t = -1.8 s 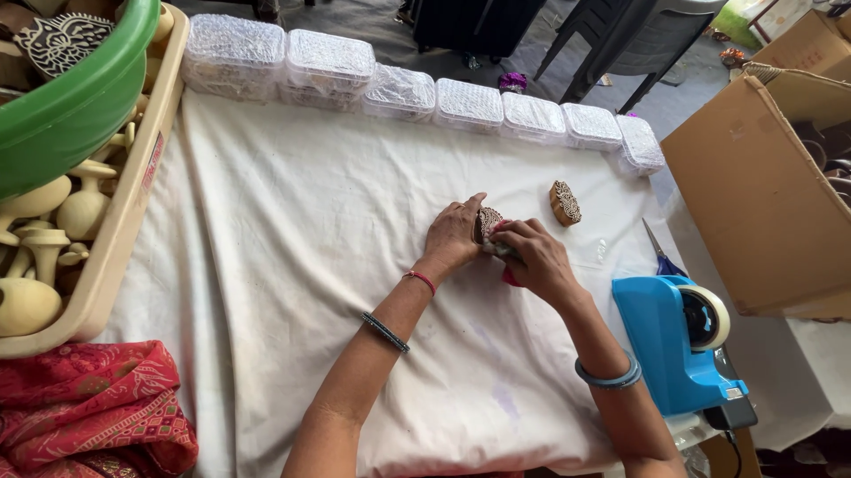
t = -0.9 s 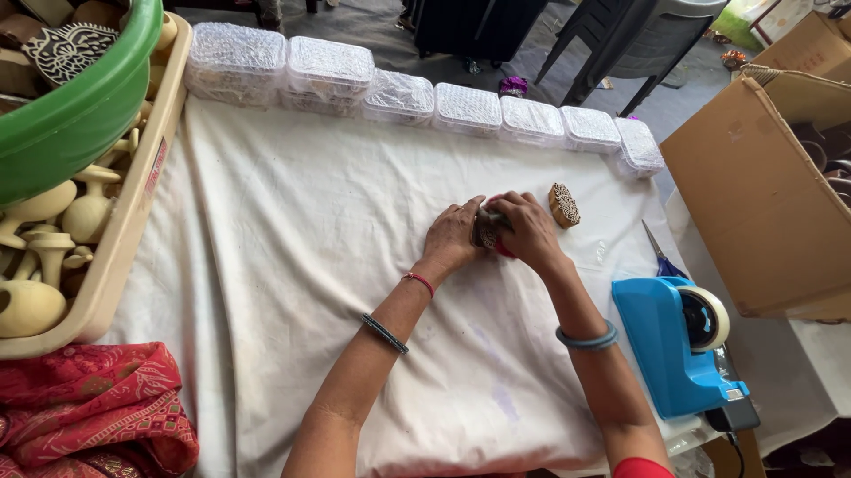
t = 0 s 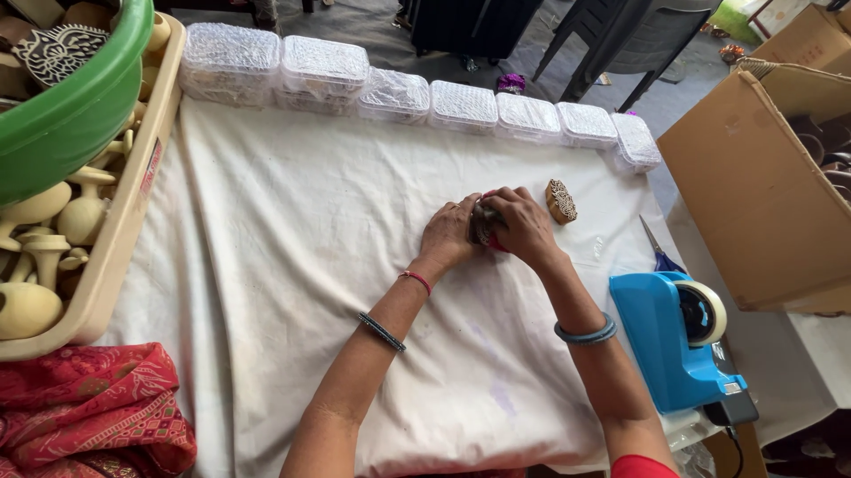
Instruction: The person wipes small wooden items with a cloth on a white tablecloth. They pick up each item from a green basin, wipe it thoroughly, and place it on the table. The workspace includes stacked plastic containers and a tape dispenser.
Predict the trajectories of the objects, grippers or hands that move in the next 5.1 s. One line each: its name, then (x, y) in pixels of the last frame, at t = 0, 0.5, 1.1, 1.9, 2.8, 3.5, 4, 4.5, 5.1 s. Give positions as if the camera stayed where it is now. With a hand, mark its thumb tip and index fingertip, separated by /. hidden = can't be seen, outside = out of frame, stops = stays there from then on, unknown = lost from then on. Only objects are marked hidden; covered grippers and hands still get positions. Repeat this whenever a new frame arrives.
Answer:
carved wooden printing block: (479, 224) (483, 224) (478, 225) (482, 226) (474, 230) (489, 217) (510, 243) (486, 221) (498, 226)
red and grey patterned wiping cloth: (491, 227) (505, 257) (486, 220) (501, 237) (485, 236) (508, 258) (535, 248) (510, 259) (521, 247)
left hand: (489, 249)/(478, 195) (488, 243)/(476, 193) (496, 252)/(479, 192) (488, 248)/(477, 194) (481, 246)/(475, 188) (501, 237)/(478, 196) (516, 272)/(514, 212) (492, 239)/(472, 195) (500, 242)/(493, 216)
right hand: (494, 223)/(483, 204) (503, 255)/(492, 234) (492, 225)/(480, 203) (503, 230)/(497, 212) (489, 241)/(478, 219) (513, 235)/(516, 219) (534, 223)/(528, 213) (495, 237)/(506, 216) (522, 222)/(521, 211)

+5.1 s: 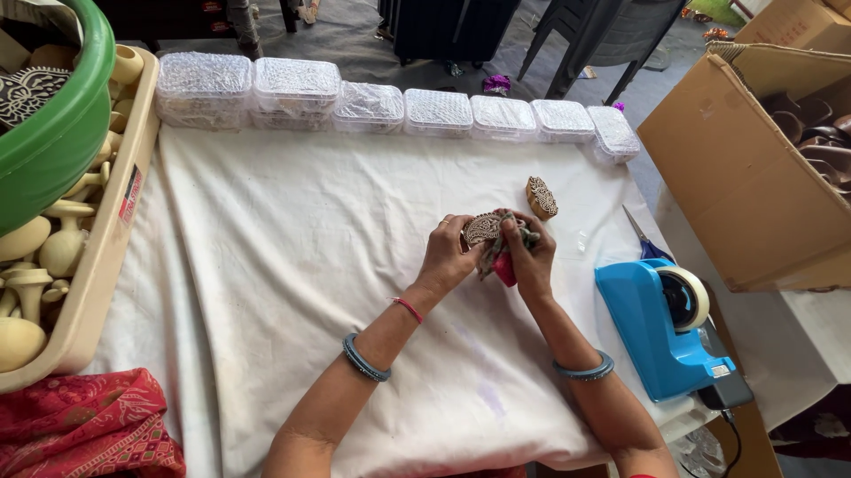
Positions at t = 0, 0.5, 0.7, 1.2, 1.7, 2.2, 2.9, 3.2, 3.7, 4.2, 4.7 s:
left hand: (484, 245)/(475, 220) (477, 227)/(472, 231) (480, 230)/(475, 221) (475, 230)/(466, 200) (478, 232)/(471, 203) (473, 221)/(461, 222) (482, 226)/(484, 240) (475, 223)/(476, 237) (473, 223)/(463, 212) (473, 224)/(477, 227) (474, 221)/(477, 245)
right hand: (504, 224)/(503, 213) (508, 222)/(507, 210) (509, 223)/(509, 209) (475, 246)/(495, 219) (474, 245)/(496, 216) (495, 232)/(505, 211) (471, 252)/(498, 212) (474, 249)/(498, 220) (468, 246)/(495, 217) (489, 246)/(500, 221) (493, 248)/(498, 229)

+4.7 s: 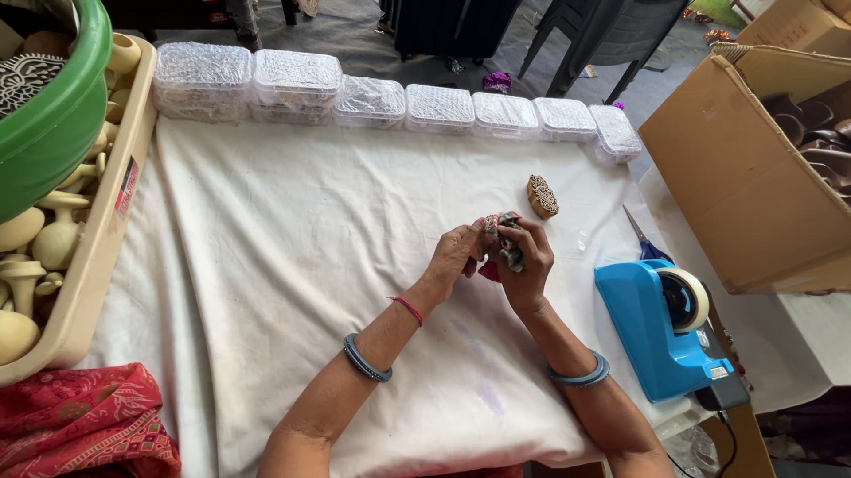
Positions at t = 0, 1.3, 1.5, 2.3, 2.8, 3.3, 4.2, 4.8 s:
carved wooden printing block: (487, 232) (478, 234) (466, 229) (469, 235) (464, 230) (479, 231) (480, 237) (476, 224)
red and grey patterned wiping cloth: (505, 251) (495, 248) (483, 257) (484, 257) (475, 267) (511, 252) (497, 249) (498, 248)
left hand: (479, 219)/(481, 243) (476, 214)/(484, 239) (455, 207)/(478, 222) (457, 213)/(480, 227) (451, 213)/(471, 226) (471, 224)/(477, 220) (474, 241)/(473, 232) (475, 233)/(466, 207)
right hand: (497, 247)/(503, 227) (492, 252)/(492, 228) (482, 260)/(478, 235) (485, 259)/(482, 237) (469, 273)/(469, 247) (499, 237)/(506, 225) (489, 251)/(489, 226) (488, 252)/(490, 227)

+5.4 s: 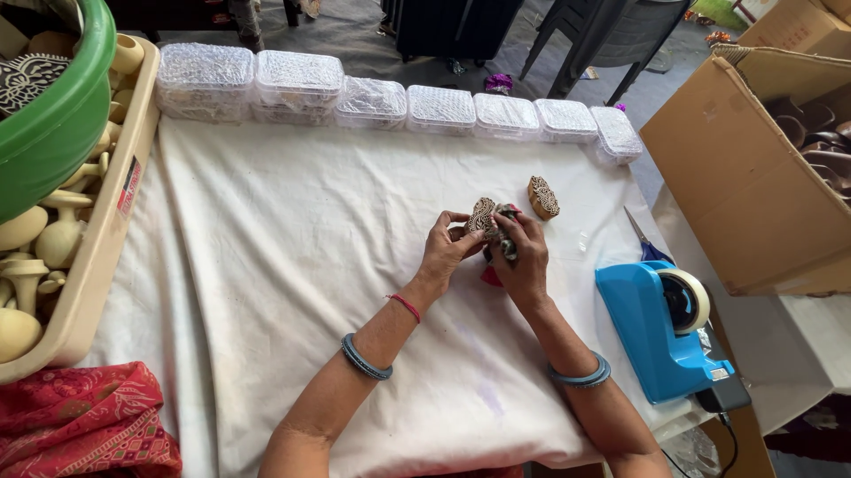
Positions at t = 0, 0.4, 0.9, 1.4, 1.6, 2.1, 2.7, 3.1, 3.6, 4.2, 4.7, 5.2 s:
carved wooden printing block: (481, 219) (474, 214) (482, 215) (488, 216) (483, 217) (471, 214) (456, 223) (466, 239) (473, 228) (483, 234) (474, 229) (480, 223)
red and grey patterned wiping cloth: (501, 247) (494, 243) (504, 247) (505, 246) (504, 246) (504, 252) (467, 261) (484, 249) (482, 252) (512, 239) (491, 243) (501, 256)
left hand: (479, 228)/(471, 218) (471, 220)/(462, 216) (482, 227)/(474, 221) (476, 222)/(476, 225) (468, 217)/(458, 206) (478, 219)/(467, 203) (442, 209)/(461, 212) (459, 218)/(479, 223) (460, 212)/(475, 211) (478, 227)/(479, 208) (467, 222)/(468, 207) (474, 219)/(471, 199)
right hand: (491, 243)/(495, 215) (488, 245)/(488, 219) (500, 240)/(502, 218) (489, 241)/(504, 215) (486, 238)/(500, 217) (492, 236)/(501, 227) (462, 263)/(459, 237) (477, 249)/(478, 222) (470, 259)/(480, 219) (495, 232)/(505, 211) (475, 245)/(488, 215) (487, 240)/(494, 233)

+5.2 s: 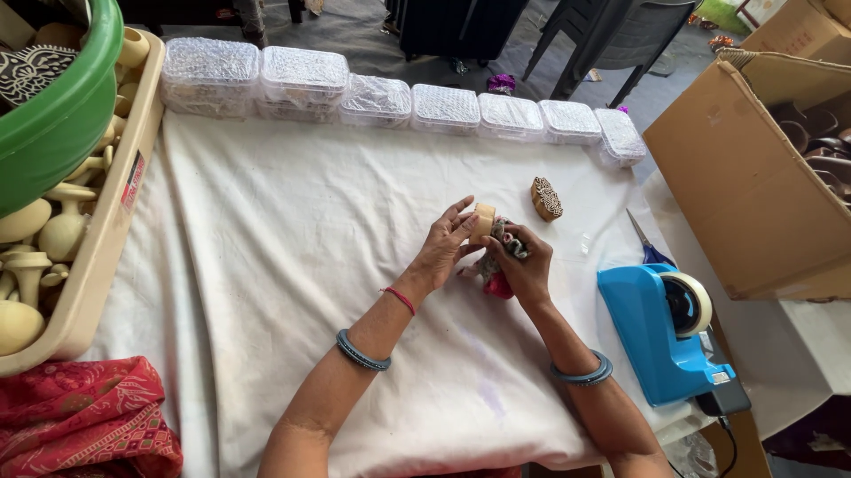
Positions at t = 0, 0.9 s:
red and grey patterned wiping cloth: (503, 256) (480, 256)
right hand: (488, 240)/(495, 232) (478, 257)/(478, 240)

